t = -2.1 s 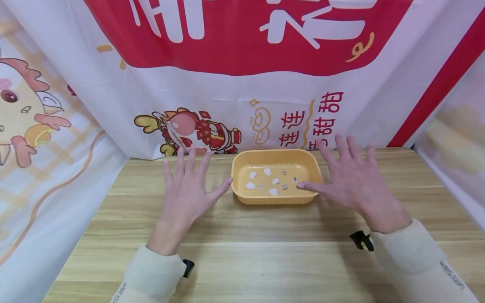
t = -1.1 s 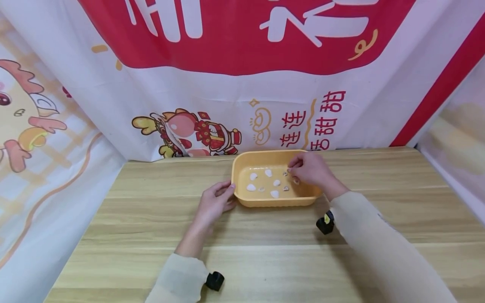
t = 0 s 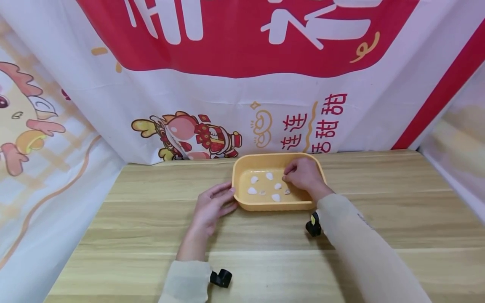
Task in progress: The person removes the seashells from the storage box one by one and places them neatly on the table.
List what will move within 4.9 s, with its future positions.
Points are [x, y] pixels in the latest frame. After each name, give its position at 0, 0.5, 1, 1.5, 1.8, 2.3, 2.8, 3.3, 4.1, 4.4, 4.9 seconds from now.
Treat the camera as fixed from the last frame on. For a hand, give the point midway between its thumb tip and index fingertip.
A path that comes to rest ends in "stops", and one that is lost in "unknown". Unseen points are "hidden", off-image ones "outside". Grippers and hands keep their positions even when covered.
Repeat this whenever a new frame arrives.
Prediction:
small gray seashell: hidden hidden hidden [283, 178] [282, 178] [281, 177] [280, 176] [279, 172] [278, 169] [278, 169] [283, 158]
right hand: [281, 176] [280, 177] [279, 177] [279, 178] [278, 178] [277, 178] [275, 177] [275, 171] [275, 169] [274, 168] [278, 159]

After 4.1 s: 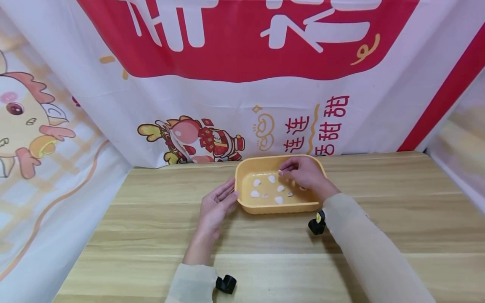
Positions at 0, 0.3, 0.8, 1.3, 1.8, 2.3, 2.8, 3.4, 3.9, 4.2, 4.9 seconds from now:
small gray seashell: [280, 172] [280, 171] [284, 160] [285, 185] [278, 214] [271, 228] [269, 226] [268, 225] [264, 226] stops
right hand: [277, 172] [276, 171] [280, 161] [282, 183] [275, 216] [268, 227] stops

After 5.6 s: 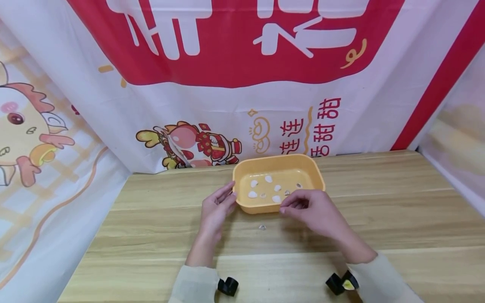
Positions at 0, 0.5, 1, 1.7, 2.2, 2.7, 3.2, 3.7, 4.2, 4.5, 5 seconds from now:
right hand: [277, 208] [287, 199] [275, 186] [267, 177] [264, 176] stops

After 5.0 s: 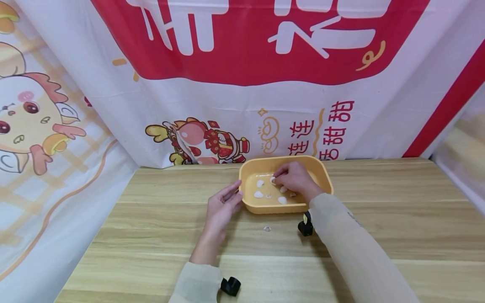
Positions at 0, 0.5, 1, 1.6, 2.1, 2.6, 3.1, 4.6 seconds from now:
white oval seashell: [273, 179] [270, 177] [270, 167] [275, 167] [283, 188] [290, 208] [293, 221] [294, 228]
right hand: [270, 179] [268, 176] [268, 166] [273, 165] [281, 187] [288, 205] [291, 219] [292, 225]

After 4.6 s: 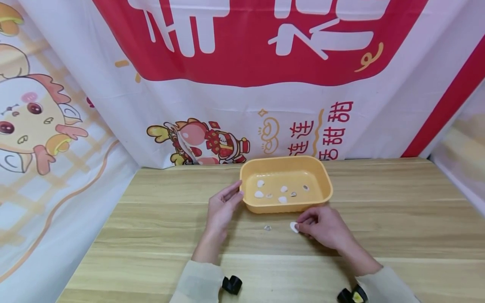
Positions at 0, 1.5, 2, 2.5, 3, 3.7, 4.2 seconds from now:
right hand: [292, 224] [309, 203] [292, 183] [282, 182] [280, 188] stops

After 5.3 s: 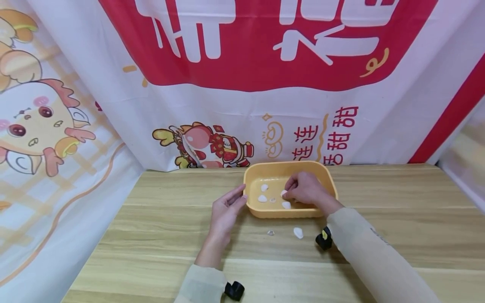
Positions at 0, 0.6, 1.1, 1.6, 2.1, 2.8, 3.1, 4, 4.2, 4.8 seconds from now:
white round seashell: [284, 194] [284, 193] [283, 192] [281, 189] [279, 185] [285, 177] [297, 186] [324, 230] stops
right hand: [281, 193] [280, 191] [279, 190] [277, 188] [276, 184] [282, 174] [294, 184] [319, 227] stops

